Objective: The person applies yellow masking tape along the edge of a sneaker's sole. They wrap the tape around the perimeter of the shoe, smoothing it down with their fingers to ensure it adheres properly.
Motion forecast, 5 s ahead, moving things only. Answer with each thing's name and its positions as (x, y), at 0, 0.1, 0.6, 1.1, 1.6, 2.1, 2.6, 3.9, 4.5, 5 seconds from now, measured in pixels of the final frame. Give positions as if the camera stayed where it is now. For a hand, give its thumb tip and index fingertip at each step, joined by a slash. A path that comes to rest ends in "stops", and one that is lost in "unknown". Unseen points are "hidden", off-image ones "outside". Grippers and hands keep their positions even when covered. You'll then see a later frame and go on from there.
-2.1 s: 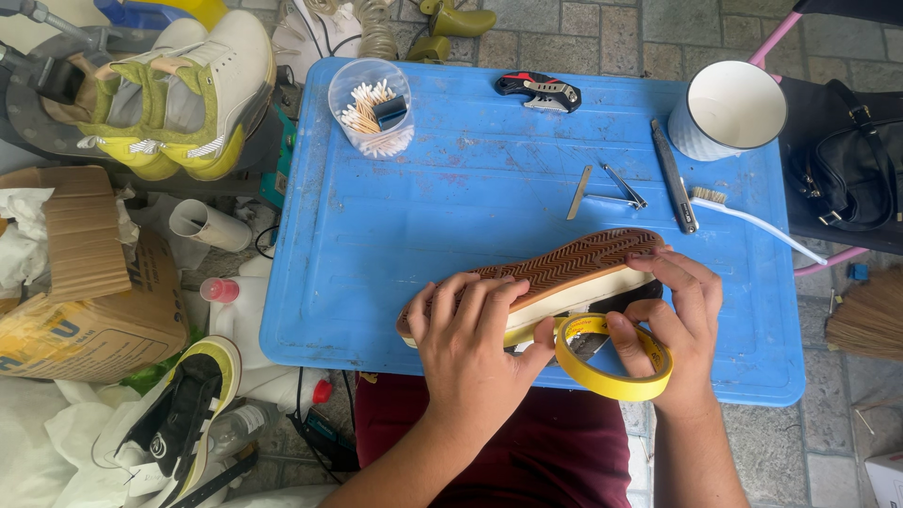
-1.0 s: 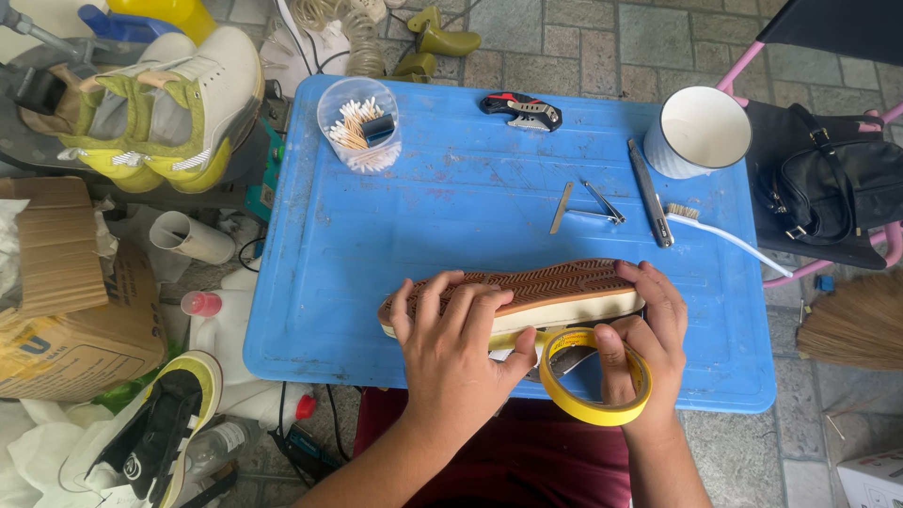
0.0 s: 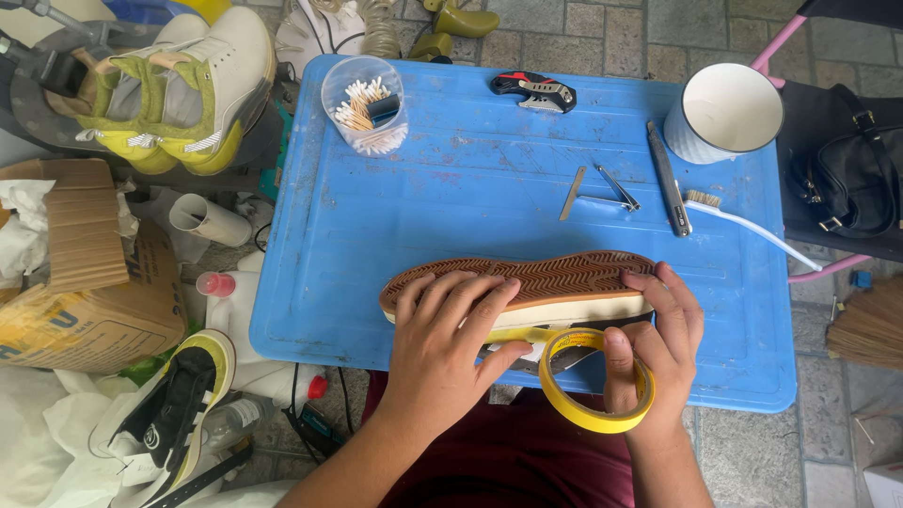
roll of yellow masking tape: (597, 380) (595, 378) (600, 380) (600, 383) (615, 380) (617, 377) (622, 379) (624, 364) stops
left hand: (530, 352)/(513, 284) (531, 345)/(513, 278) (500, 345)/(507, 288) (541, 331)/(538, 287) (543, 328)/(532, 291) (536, 326)/(535, 285) (542, 340)/(537, 283) (538, 327)/(533, 284) (541, 324)/(534, 280) (554, 326)/(537, 278)
right hand: (608, 325)/(614, 342) (610, 325)/(615, 340) (613, 326)/(615, 340) (613, 327)/(619, 344) (627, 321)/(645, 355) (632, 316)/(642, 352) (640, 315)/(641, 342) (644, 307)/(644, 315) (649, 310)/(644, 313) (647, 309)/(640, 307)

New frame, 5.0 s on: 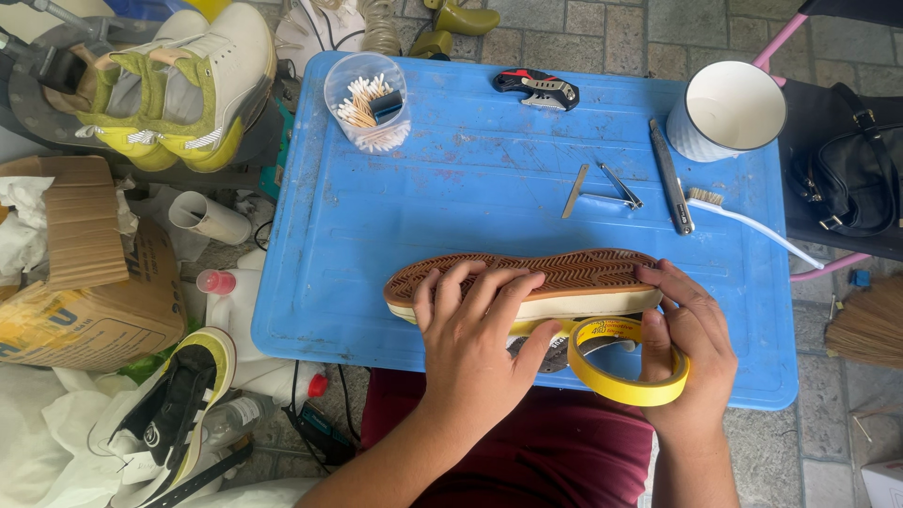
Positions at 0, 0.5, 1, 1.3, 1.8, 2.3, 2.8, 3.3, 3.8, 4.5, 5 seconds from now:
roll of yellow masking tape: (628, 360) (624, 355) (619, 363) (619, 363) (643, 356) (641, 362) (646, 359) (640, 363) (642, 369) (660, 371) (671, 363)
left hand: (554, 324)/(536, 276) (558, 314)/(534, 275) (563, 312)/(535, 273) (565, 309)/(534, 273) (564, 311)/(534, 277) (572, 320)/(570, 276) (555, 316)/(564, 274) (554, 312)/(563, 270) (584, 326)/(586, 271) (578, 328)/(581, 280) (576, 321)/(577, 278)
right hand: (647, 305)/(640, 304) (656, 303)/(646, 312) (612, 312)/(635, 317) (614, 323)/(643, 334) (640, 317)/(665, 333) (643, 321)/(669, 340) (644, 319)/(668, 339) (640, 320)/(669, 341) (641, 324)/(669, 345) (670, 329)/(682, 348) (689, 323)/(708, 349)

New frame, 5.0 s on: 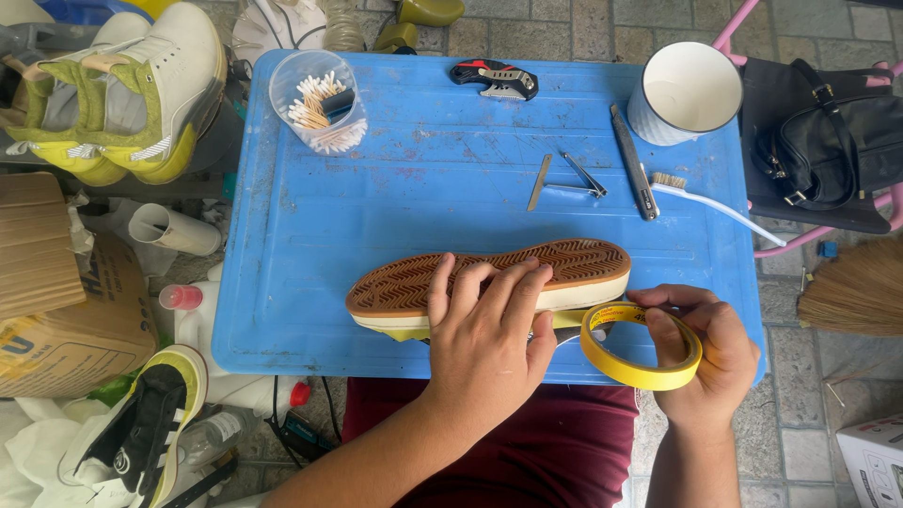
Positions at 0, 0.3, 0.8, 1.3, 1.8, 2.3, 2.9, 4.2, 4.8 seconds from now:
left hand: (542, 311)/(539, 268) (545, 308)/(536, 264) (561, 304)/(539, 264) (561, 301)/(540, 264) (561, 300)/(538, 263) (562, 312)/(539, 269) (541, 305)/(538, 263) (569, 315)/(549, 283) (574, 313)/(546, 280)
right hand: (656, 305)/(676, 330) (652, 304)/(674, 324) (640, 309)/(680, 324) (625, 305)/(634, 304) (625, 298)/(636, 300) (628, 302)/(635, 305) (631, 299)/(633, 302) (652, 321)/(651, 328) (665, 318)/(668, 329)

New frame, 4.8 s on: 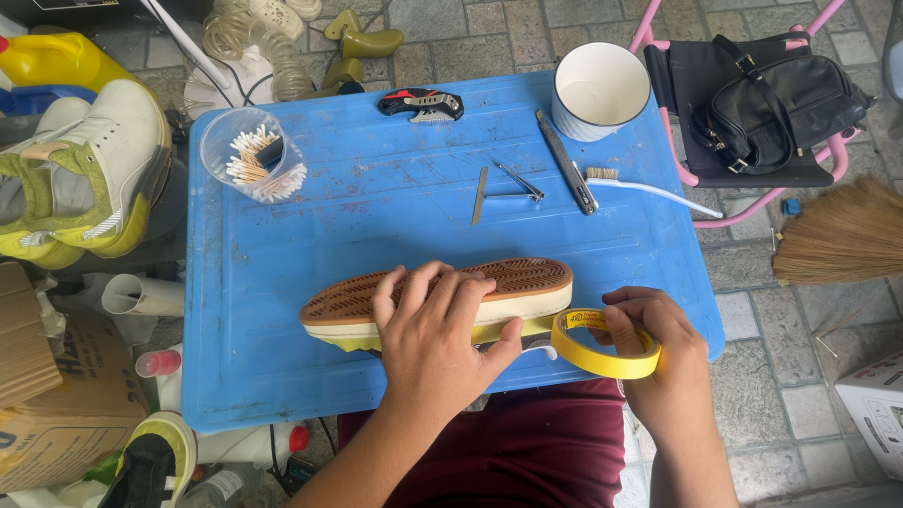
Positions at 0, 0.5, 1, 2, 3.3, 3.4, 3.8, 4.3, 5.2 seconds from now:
roll of yellow masking tape: (605, 343) (613, 338) (619, 327) (622, 319) (618, 326) (619, 325) (619, 320) (630, 325) (621, 314)
left hand: (516, 318)/(485, 290) (516, 318)/(490, 290) (516, 318)/(490, 288) (522, 311)/(506, 272) (537, 323)/(514, 279) (537, 322)/(514, 278) (536, 323)/(515, 279) (539, 314)/(515, 273) (537, 313)/(514, 272)
right hand: (610, 308)/(615, 319) (615, 307)/(617, 316) (622, 296)/(625, 304) (620, 294)/(626, 281) (606, 306)/(611, 302) (609, 304)/(613, 298) (607, 298)/(611, 294) (627, 297)/(635, 291) (616, 292)/(622, 292)

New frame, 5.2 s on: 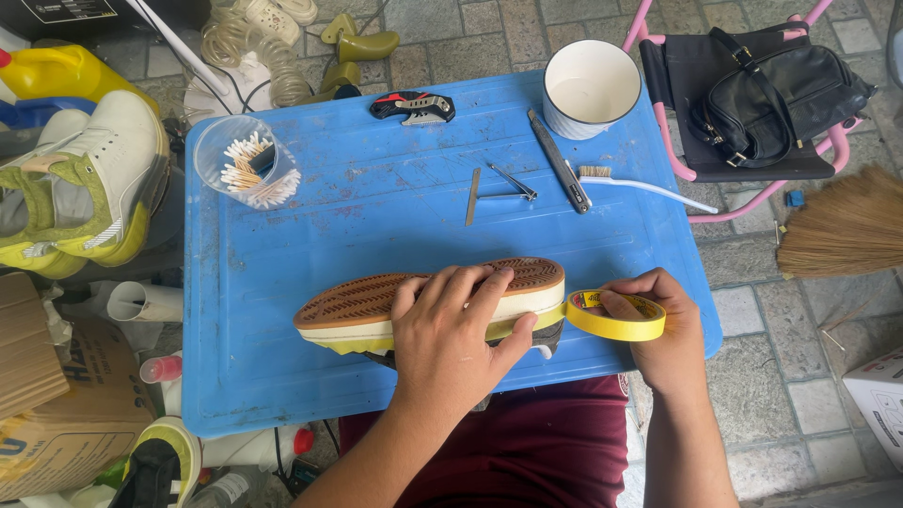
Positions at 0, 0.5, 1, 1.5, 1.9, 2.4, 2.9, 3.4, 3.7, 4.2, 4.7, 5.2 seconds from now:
black and white sneaker with brown sole: (432, 312) (431, 315) (434, 313) (435, 314) (434, 319) (440, 344) (562, 504) (515, 443) (504, 437) (505, 434) (507, 440) (498, 441)
roll of yellow masking tape: (615, 315) (614, 313) (613, 311) (613, 310) (612, 309) (620, 337) (674, 440) (580, 405) (571, 400) (571, 398) (565, 394) (557, 388)
left hand: (527, 316)/(503, 276) (541, 316)/(503, 281) (544, 313)/(505, 278) (545, 316)/(508, 281) (551, 320)/(525, 287) (554, 374)/(565, 286) outside/(567, 420) (526, 462)/(513, 385) (519, 456)/(499, 379) (512, 450)/(495, 377) (520, 459)/(500, 386) (508, 460)/(492, 393)
right hand: (609, 292)/(616, 292) (601, 297)/(608, 297) (598, 303)/(607, 300) (596, 301)/(606, 297) (594, 296)/(605, 294) (606, 310)/(626, 286) (641, 393)/(636, 352) (576, 373)/(567, 348) (567, 367)/(563, 345) (566, 365)/(562, 345) (558, 358)/(551, 339) (548, 358)/(541, 339)

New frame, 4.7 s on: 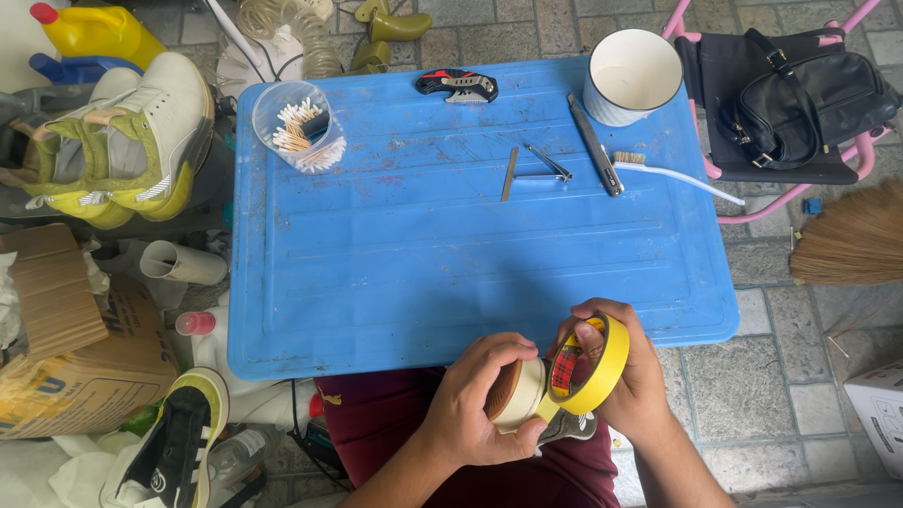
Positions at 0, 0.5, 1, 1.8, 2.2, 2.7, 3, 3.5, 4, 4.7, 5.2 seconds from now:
black and white sneaker with brown sole: (532, 402) (523, 403) (516, 406) (508, 408) (509, 408) (512, 411) (499, 414) (475, 420) (449, 437) (433, 445) (411, 454)
roll of yellow masking tape: (588, 364) (580, 359) (570, 353) (557, 348) (556, 347) (553, 345) (544, 347) (529, 359) (520, 394) (509, 401) (474, 421)
left hand: (544, 421)/(528, 352) (532, 421)/(519, 358) (522, 425)/(512, 362) (512, 429)/(505, 364) (511, 433)/(501, 376) (505, 435)/(517, 417) (503, 426)/(488, 391) (475, 425)/(465, 382) (444, 442)/(446, 399) (440, 465)/(434, 410) (445, 504)/(411, 408)
right hand: (584, 330)/(577, 312) (573, 330)/(567, 313) (563, 323)/(557, 308) (553, 318)/(544, 303) (551, 316)/(544, 303) (548, 315)/(544, 302) (541, 316)/(536, 304) (528, 332)/(520, 313) (524, 359)/(511, 350) (510, 367)/(503, 351) (480, 384)/(468, 376)

